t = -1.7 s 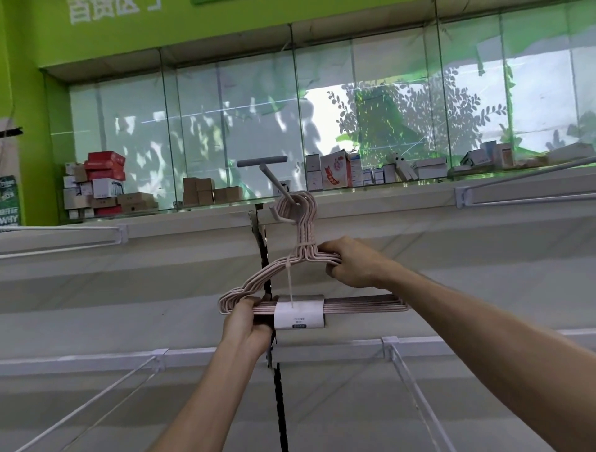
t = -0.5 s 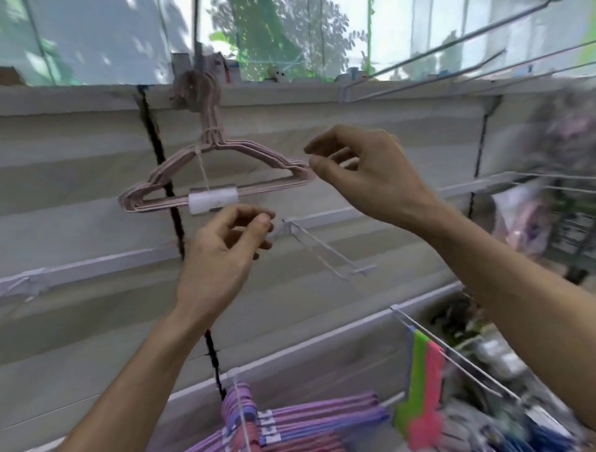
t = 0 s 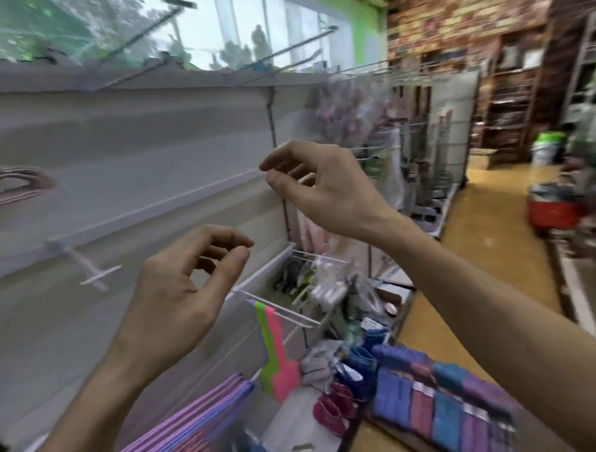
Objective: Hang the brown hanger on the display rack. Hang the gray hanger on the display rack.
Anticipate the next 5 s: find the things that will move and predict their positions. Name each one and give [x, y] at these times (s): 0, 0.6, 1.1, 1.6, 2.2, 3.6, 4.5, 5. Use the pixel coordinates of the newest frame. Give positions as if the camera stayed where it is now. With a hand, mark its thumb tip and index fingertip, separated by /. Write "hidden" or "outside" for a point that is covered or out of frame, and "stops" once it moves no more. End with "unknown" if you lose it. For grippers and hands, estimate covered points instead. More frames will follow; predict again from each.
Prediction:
gray hanger bundle: [501, 434] [501, 434] [501, 434] [501, 434] [501, 434] [508, 435] [524, 436] [527, 433]
left hand: [249, 249]/[255, 245] [554, 260]/[558, 258] [551, 248]/[555, 250] [523, 286]/[529, 286] [503, 374]/[507, 374] [505, 414]/[511, 407] [516, 410]/[525, 413] [506, 407]/[515, 409]
right hand: [270, 174]/[264, 169] [590, 179]/[575, 175] outside [579, 295]/[577, 291] [545, 394]/[545, 390] [492, 432]/[510, 438] [514, 446]/[541, 447] [529, 449]/[543, 449]

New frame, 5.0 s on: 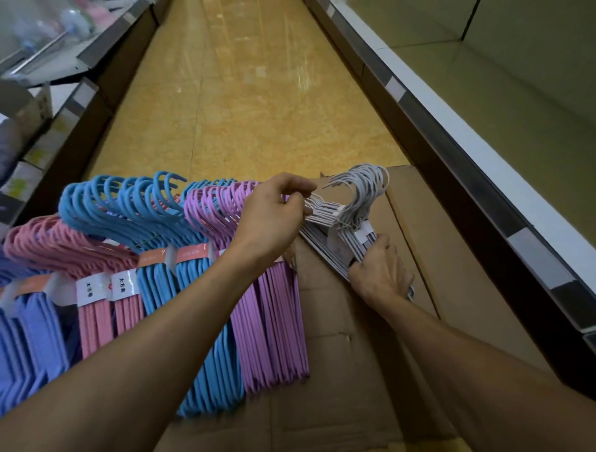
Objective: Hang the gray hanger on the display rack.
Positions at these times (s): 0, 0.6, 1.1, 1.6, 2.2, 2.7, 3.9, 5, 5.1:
gray hanger bundle: [346, 231] [359, 166] [321, 148] hidden hidden hidden hidden hidden hidden
left hand: [295, 197]/[317, 188] [313, 150]/[277, 134] [243, 123]/[245, 115] unknown
right hand: [359, 260]/[378, 242] [371, 207]/[368, 195] [346, 192]/[340, 180] unknown

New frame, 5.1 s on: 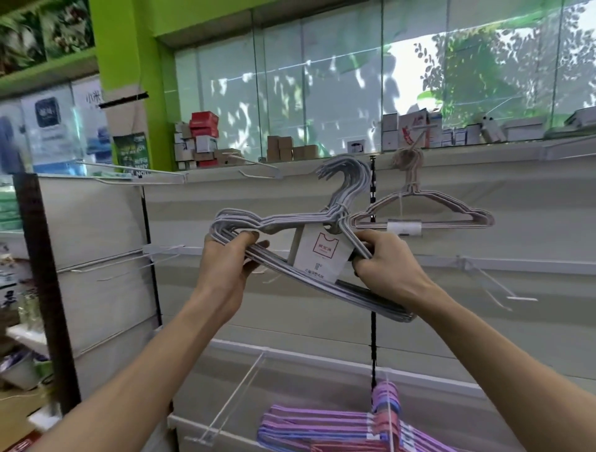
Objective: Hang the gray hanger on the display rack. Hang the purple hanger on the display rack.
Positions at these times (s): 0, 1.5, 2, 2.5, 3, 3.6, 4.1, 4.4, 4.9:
gray hanger bundle: [324, 239] [297, 204] [309, 208] [314, 212] [313, 208] [313, 210] [313, 210] hidden hidden
left hand: [255, 237]/[252, 227] [234, 213]/[235, 206] [244, 216]/[245, 210] [248, 219]/[246, 210] [239, 214]/[228, 204] [231, 231]/[234, 229] [381, 336]/[393, 334] outside unknown
right hand: [357, 258]/[339, 243] [292, 199]/[285, 198] [297, 204]/[290, 203] [294, 208]/[291, 204] [294, 212]/[297, 200] [293, 214]/[297, 206] [465, 266]/[468, 254] outside unknown

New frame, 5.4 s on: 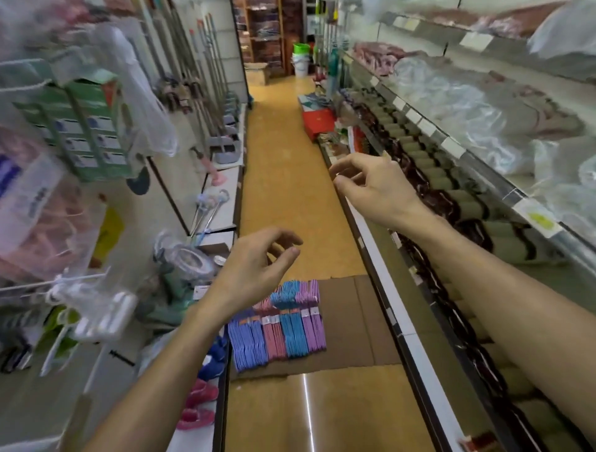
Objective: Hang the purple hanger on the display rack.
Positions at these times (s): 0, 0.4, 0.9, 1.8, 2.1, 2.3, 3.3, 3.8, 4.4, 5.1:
purple hanger bundle: [311, 317] [311, 317] [311, 317] [310, 315] [310, 315] [312, 314] [334, 317] stops
left hand: [298, 249]/[301, 243] [295, 253]/[297, 250] [294, 297]/[296, 295] [300, 308]/[298, 301] [301, 307]/[297, 299] [304, 305]/[299, 299] [328, 299]/[333, 301] [330, 298]/[330, 297] [318, 302]/[320, 304] [314, 299]/[315, 302]
right hand: [338, 176]/[331, 170] [331, 221]/[328, 216] [333, 282]/[333, 279] [311, 327]/[312, 323] [309, 326]/[309, 322] [311, 325]/[312, 321] [332, 328]/[341, 315] [332, 330]/[346, 315] [342, 323]/[349, 310] [341, 321]/[340, 313]

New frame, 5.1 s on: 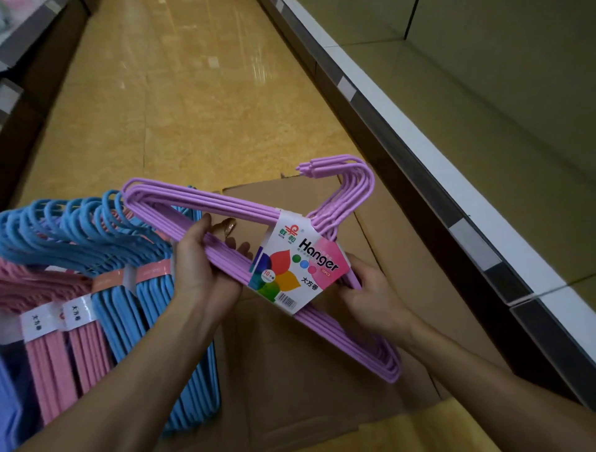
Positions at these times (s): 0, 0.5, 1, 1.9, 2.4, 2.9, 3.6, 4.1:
purple hanger bundle: [298, 261] [295, 215] outside hidden hidden hidden hidden hidden
left hand: [216, 216]/[221, 229] [194, 162]/[204, 179] unknown
right hand: [327, 282]/[320, 256] [331, 237]/[320, 218] outside unknown

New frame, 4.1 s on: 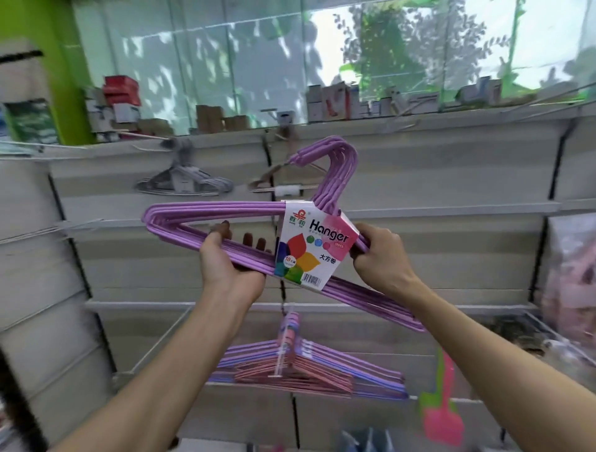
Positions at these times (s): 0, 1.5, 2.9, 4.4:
purple hanger bundle: [312, 244] [22, 185] [50, 180] [92, 188]
left hand: [234, 221]/[237, 229] outside [17, 183]/[26, 186] [69, 200]/[72, 197]
right hand: [358, 254]/[341, 250] [66, 181]/[57, 184] [76, 175]/[53, 179] [108, 185]/[108, 184]

